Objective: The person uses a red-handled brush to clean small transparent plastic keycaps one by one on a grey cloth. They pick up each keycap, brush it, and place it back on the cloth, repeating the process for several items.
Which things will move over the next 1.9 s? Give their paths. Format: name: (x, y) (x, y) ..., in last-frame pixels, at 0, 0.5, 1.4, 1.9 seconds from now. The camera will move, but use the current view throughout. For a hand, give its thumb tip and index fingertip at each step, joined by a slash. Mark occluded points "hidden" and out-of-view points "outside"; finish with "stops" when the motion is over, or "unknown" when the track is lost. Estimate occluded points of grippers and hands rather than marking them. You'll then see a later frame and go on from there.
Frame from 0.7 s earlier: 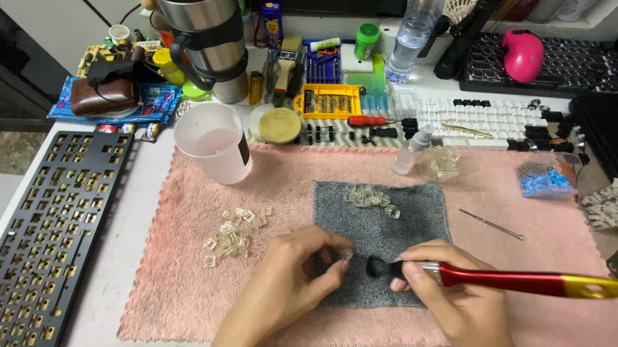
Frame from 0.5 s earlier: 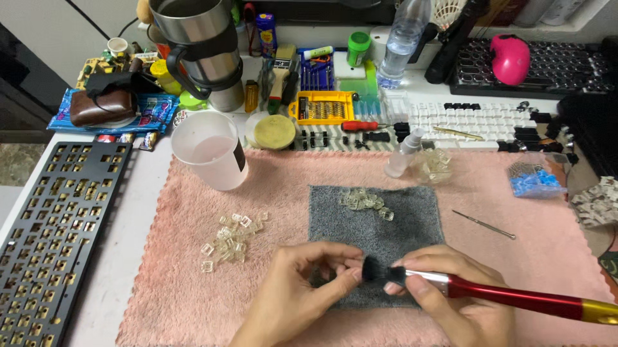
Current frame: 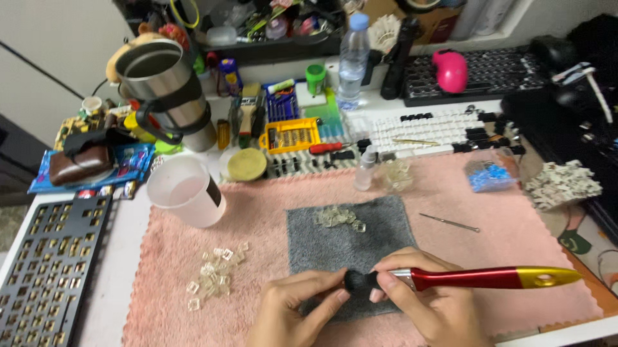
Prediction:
red-handled brush: (464, 279) (465, 274) (438, 219) (456, 171)
left hand: (347, 295)/(350, 275) (345, 291)/(347, 271) (334, 289)/(336, 269) (319, 233)/(311, 218)
right hand: (384, 277)/(374, 274) (391, 272)/(375, 266) (400, 226)/(396, 228) (416, 172)/(410, 169)

